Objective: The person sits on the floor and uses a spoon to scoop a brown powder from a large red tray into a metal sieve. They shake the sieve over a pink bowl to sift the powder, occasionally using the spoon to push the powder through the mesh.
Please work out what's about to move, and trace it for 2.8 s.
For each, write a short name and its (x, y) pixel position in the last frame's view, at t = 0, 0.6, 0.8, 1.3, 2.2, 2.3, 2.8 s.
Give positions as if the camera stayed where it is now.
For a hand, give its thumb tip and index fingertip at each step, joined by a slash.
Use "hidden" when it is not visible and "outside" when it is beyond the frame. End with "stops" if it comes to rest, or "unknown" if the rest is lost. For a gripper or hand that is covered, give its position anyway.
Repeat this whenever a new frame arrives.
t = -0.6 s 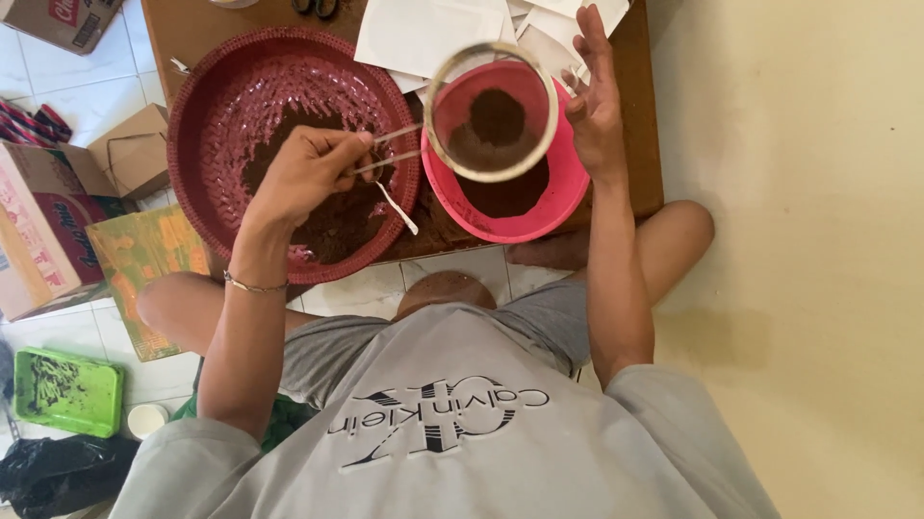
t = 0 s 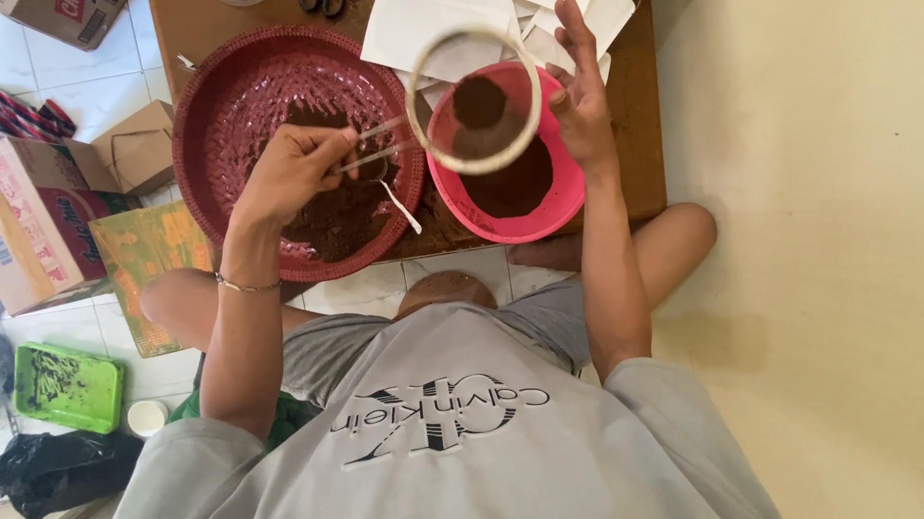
round metal sieve: (474, 99) (464, 81) (470, 94) (480, 90) (522, 96) (525, 85) (549, 113)
left hand: (354, 135)/(356, 175) (339, 121)/(342, 165) (342, 126)/(347, 163) (351, 121)/(358, 156) (388, 110)/(385, 150) (398, 108)/(397, 145) (419, 113)/(411, 154)
right hand: (551, 102)/(564, 10) (548, 103)/(557, 11) (552, 104)/(557, 12) (563, 98)/(566, 13) (606, 108)/(605, 26) (616, 112)/(615, 31) (635, 116)/(633, 43)

